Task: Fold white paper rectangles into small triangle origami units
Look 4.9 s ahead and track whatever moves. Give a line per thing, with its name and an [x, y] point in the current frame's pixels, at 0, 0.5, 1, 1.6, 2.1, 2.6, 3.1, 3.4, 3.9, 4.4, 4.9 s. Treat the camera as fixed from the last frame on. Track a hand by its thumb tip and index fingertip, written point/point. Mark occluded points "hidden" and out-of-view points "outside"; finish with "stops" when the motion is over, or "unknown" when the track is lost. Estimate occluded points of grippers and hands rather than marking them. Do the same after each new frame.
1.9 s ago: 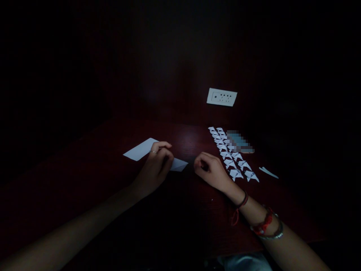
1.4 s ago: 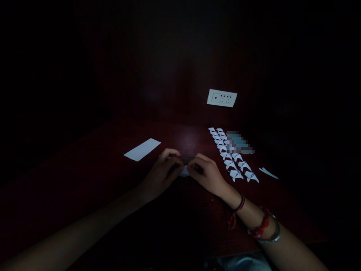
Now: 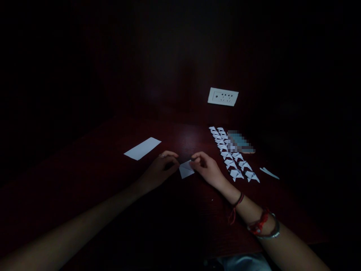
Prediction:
creased white origami paper: [187, 169] [189, 165] [187, 164] [188, 167] [187, 169] [190, 162] [187, 166] [185, 167] [178, 166] [185, 178] [188, 174]
left hand: [178, 164]/[179, 168] [180, 168]/[180, 170] [177, 167]/[183, 157] [181, 173]/[186, 170] [180, 175]/[186, 172] [182, 177]/[190, 172] [176, 176]/[186, 173] [178, 173]/[181, 171] [165, 155]/[170, 150] [177, 159]/[182, 158] [181, 170]/[185, 153]
right hand: [191, 164]/[191, 160] [190, 166]/[190, 162] [196, 164]/[188, 158] [195, 164]/[192, 166] [196, 168]/[194, 171] [201, 161]/[194, 160] [198, 167]/[192, 164] [194, 171]/[191, 167] [191, 177]/[190, 168] [191, 169]/[188, 167] [194, 162]/[198, 169]

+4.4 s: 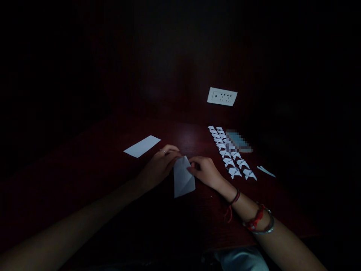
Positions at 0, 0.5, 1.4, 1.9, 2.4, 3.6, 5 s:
left hand: [176, 158]/[181, 157] [180, 169]/[184, 152] [185, 173]/[189, 156] [187, 170]/[187, 160] [185, 168]/[188, 164] [182, 163]/[180, 166] [183, 166]/[184, 165]
right hand: [190, 168]/[187, 166] [193, 161]/[197, 168] [192, 169]/[188, 166] [192, 165]/[188, 165] [191, 167]/[189, 167] [190, 164]/[188, 165] [190, 162]/[186, 164]

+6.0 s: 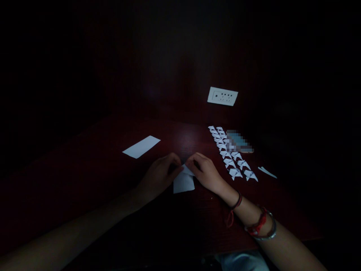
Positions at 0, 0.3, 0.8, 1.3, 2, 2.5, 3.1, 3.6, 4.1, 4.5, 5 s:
creased white origami paper: [184, 180] [181, 178] [180, 178] [181, 177] [178, 174] [190, 182] [182, 171] [177, 172] [184, 166] stops
left hand: [181, 167]/[181, 166] [179, 164]/[178, 164] [181, 166]/[180, 167] [183, 169]/[184, 168] [179, 163]/[178, 165] [176, 173]/[184, 169] [176, 175]/[182, 167] [177, 173]/[180, 163] [180, 168]/[181, 155] [179, 172]/[183, 154] [181, 171]/[185, 157]
right hand: [188, 163]/[187, 167] [186, 165]/[186, 166] [187, 166]/[184, 166] [187, 163]/[185, 166] [187, 166]/[185, 168] [191, 171]/[188, 172] [193, 169]/[193, 157] [189, 172]/[189, 156] [188, 170]/[195, 149] [192, 172]/[191, 152] [190, 166]/[193, 169]

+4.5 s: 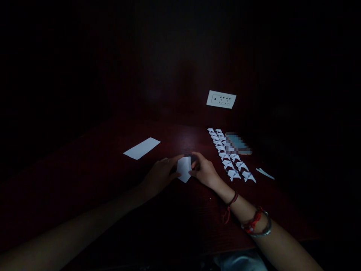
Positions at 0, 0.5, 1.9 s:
left hand: [178, 173]/[183, 156] [180, 172]/[184, 159] [182, 173]/[185, 168]
right hand: [191, 173]/[191, 153] [190, 167]/[193, 170] [192, 166]/[190, 172]

